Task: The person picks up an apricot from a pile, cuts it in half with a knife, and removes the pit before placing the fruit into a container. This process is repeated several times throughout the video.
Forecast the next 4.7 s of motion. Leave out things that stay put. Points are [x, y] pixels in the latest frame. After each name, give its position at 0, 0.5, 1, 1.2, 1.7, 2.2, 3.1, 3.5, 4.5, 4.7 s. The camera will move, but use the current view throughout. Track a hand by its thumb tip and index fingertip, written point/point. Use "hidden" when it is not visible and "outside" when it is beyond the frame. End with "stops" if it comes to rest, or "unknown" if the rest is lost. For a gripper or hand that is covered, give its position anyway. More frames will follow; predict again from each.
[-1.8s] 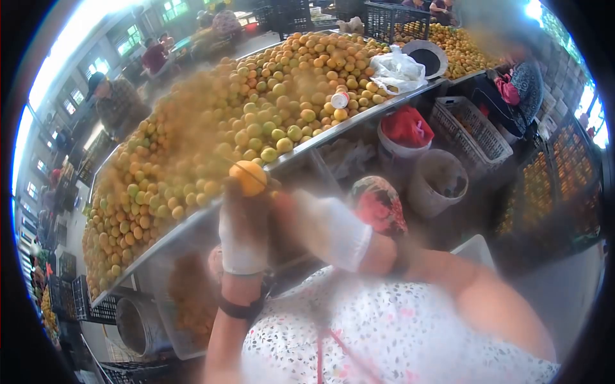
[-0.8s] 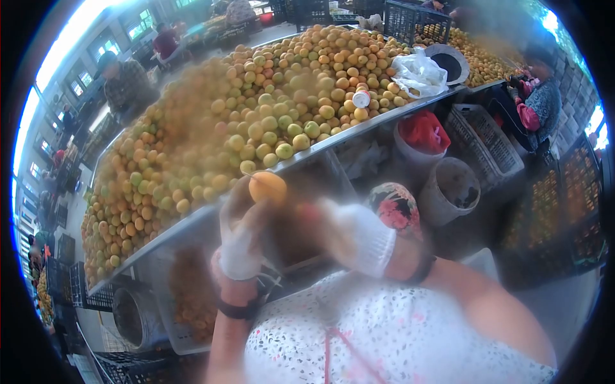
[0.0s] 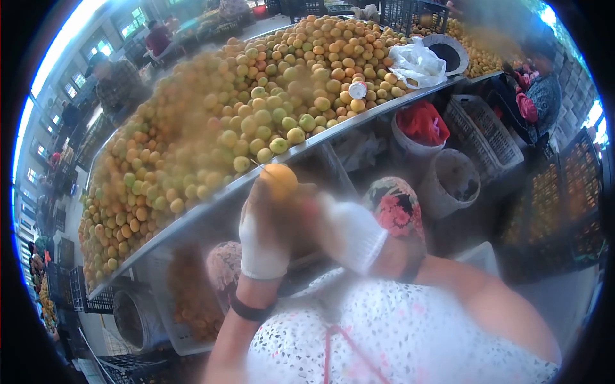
red-handled pitting knife: [305, 201] [305, 204] [308, 209] [321, 197] [320, 169] [326, 163] [307, 153] [320, 132] [363, 173] [362, 179]
orange apricot: [279, 180] [281, 184] [279, 190] [269, 187] [319, 209] [321, 198] [291, 186] [282, 183] [277, 209] [278, 208]
left hand: [257, 183]/[284, 174] [253, 181]/[283, 177] [247, 185]/[281, 183] [248, 188]/[282, 186] [330, 215]/[323, 183] [320, 198]/[327, 182] [291, 189]/[314, 180] [236, 184]/[269, 171] [253, 196]/[279, 178] [251, 191]/[275, 178]
right hand: [308, 220]/[314, 209] [316, 221]/[314, 201] [315, 226]/[316, 208] [318, 217]/[324, 205] [318, 187]/[323, 184] [327, 179]/[321, 176] [310, 183]/[308, 172] [308, 149]/[304, 149] [298, 174]/[299, 171] [300, 175]/[293, 176]

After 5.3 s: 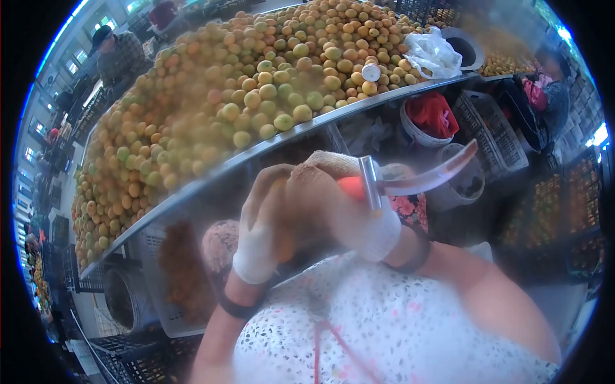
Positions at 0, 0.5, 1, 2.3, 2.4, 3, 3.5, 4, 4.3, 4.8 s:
red-handled pitting knife: [369, 187] [367, 149] [365, 150] [313, 211] [310, 210] [307, 208] [317, 188] [298, 199] [310, 170] [322, 174]
orange apricot: [282, 206] [277, 201] [282, 192] [279, 225] [278, 224] [281, 222] [266, 195] [274, 208] [282, 236] hidden
left hand: [275, 186]/[287, 169] [256, 187]/[289, 172] [260, 175]/[291, 166] [267, 179]/[288, 172] [270, 181]/[290, 175] [285, 189]/[288, 172] [242, 171]/[277, 173] [255, 172]/[279, 168] [259, 187]/[279, 181] [126, 235]/[128, 242]
right hand: [307, 165]/[297, 187] [327, 135]/[330, 165] [331, 133]/[337, 156] [289, 213]/[291, 189] [286, 214]/[291, 190] [288, 209]/[290, 189] [296, 188]/[293, 179] [280, 200]/[280, 182] [284, 176]/[288, 167] [288, 181]/[296, 195]

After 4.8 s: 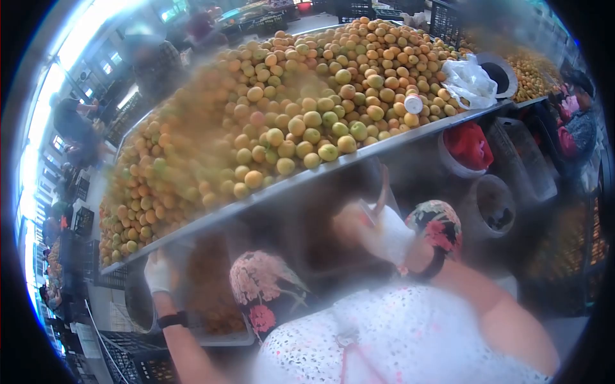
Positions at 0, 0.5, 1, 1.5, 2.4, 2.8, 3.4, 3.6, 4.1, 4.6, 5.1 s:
red-handled pitting knife: [370, 215] [341, 184] [341, 173] [342, 212] [332, 212] [322, 218] [328, 245] [341, 242] [357, 261] [379, 288] [361, 291]
yellow apricot: hidden hidden hidden [308, 220] [304, 218] [275, 213] [285, 246] [304, 245] [329, 240] [330, 274] [319, 271]
left hand: [158, 247]/[160, 252] [210, 151]/[204, 137] [221, 152]/[235, 152] [319, 243]/[313, 197] [313, 237]/[301, 195] [278, 227]/[278, 188] [287, 260]/[289, 218] [281, 256]/[324, 224] [279, 244]/[326, 215] [335, 314]/[347, 244] [323, 310]/[331, 246]
right hand: [337, 220]/[343, 233] [331, 198]/[337, 201] [340, 183]/[336, 185] [347, 225]/[341, 221] [325, 228]/[326, 235] [323, 230]/[320, 246] [330, 270]/[332, 261] [335, 260]/[333, 247] [359, 272]/[370, 252] [374, 309]/[378, 290] [356, 312]/[362, 295]

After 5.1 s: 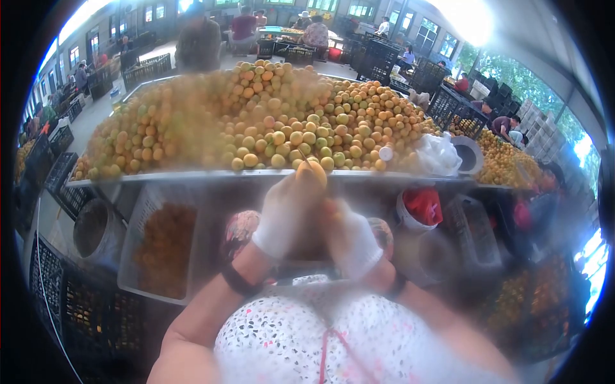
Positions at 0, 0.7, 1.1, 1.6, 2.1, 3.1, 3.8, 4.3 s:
yellow apricot: [311, 177] [310, 177] [315, 177] [313, 174] [310, 176] [312, 180] [311, 191] [307, 193]
left hand: [314, 184]/[317, 177] [285, 162]/[310, 177] [303, 175]/[324, 178] [305, 174]/[318, 173] [305, 179]/[312, 172] [306, 179]/[318, 183] [308, 188]/[315, 194] [306, 190]/[310, 194]
right hand: [323, 215]/[326, 212] [315, 216]/[320, 210] [323, 213]/[326, 210] [325, 212]/[326, 207] [328, 212]/[326, 209] [322, 212]/[324, 213] [322, 218]/[320, 220] [319, 219]/[314, 220]

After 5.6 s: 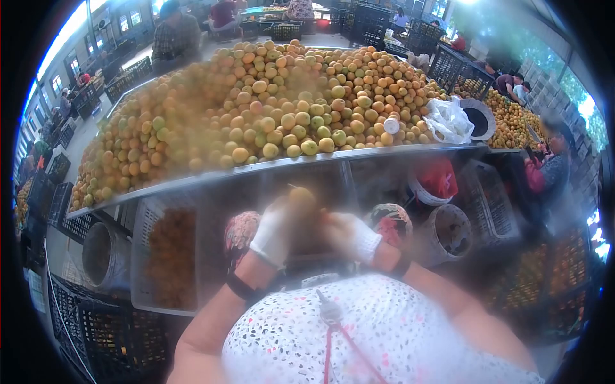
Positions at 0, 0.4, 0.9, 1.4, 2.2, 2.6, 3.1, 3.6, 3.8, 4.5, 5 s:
red-handled pitting knife: [323, 213] [323, 214] [318, 211] [313, 206] [315, 201] [353, 156] [316, 170] [290, 171] [289, 177] [298, 184] [304, 185]
yellow apricot: [301, 201] [300, 199] [297, 197] [303, 189] [299, 175] [291, 182] [280, 191] [270, 200] [274, 189] [284, 210] [299, 236]
left hand: [299, 197]/[305, 199] [300, 197]/[307, 200] [301, 197]/[303, 185] [294, 188]/[309, 184] [291, 163]/[309, 169] [329, 189]/[326, 166] [295, 186]/[317, 206] [264, 191]/[276, 185] [255, 179]/[280, 179] [270, 189]/[285, 192] [290, 193]/[302, 200]
right hand: [316, 227]/[316, 227] [317, 226]/[318, 227] [320, 224]/[318, 220] [309, 227]/[311, 226] [319, 214]/[321, 217] [348, 172]/[351, 175] [311, 184]/[314, 177] [277, 183]/[276, 177] [275, 184]/[273, 178] [292, 195]/[294, 181] [302, 201]/[304, 190]

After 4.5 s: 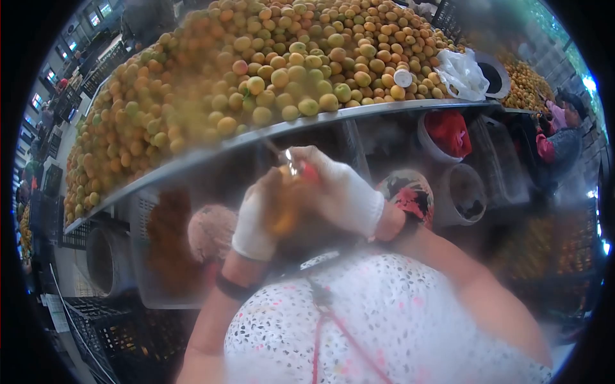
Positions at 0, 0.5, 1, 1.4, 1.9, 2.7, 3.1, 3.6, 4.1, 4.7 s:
red-handled pitting knife: [302, 168] [308, 166] [339, 143] [324, 132] [340, 115] [306, 146] [315, 143] [321, 131] [315, 158] hidden
yellow apricot: [285, 197] [307, 229] [156, 225] hidden hidden hidden hidden hidden hidden hidden
red-blushed apricot: [240, 67] [240, 67] [240, 67] [240, 67] [253, 57] [288, 146] [288, 140] [267, 122] [277, 125] [296, 112]
left hand: [265, 173]/[284, 173] [292, 177]/[308, 182] [147, 219]/[147, 210] [218, 84]/[212, 69] [258, 61]/[257, 48] [300, 171]/[301, 124] [294, 168]/[299, 122] [272, 133]/[274, 105] [286, 136]/[283, 101] [269, 101]/[309, 108]
right hand: [294, 185]/[295, 164] [308, 186]/[309, 172] [333, 157]/[340, 150] [324, 141]/[324, 140] [338, 122]/[331, 124] [306, 161]/[306, 161] [309, 160]/[317, 157] [316, 157]/[308, 162] [315, 177]/[318, 173] [307, 165]/[313, 155]

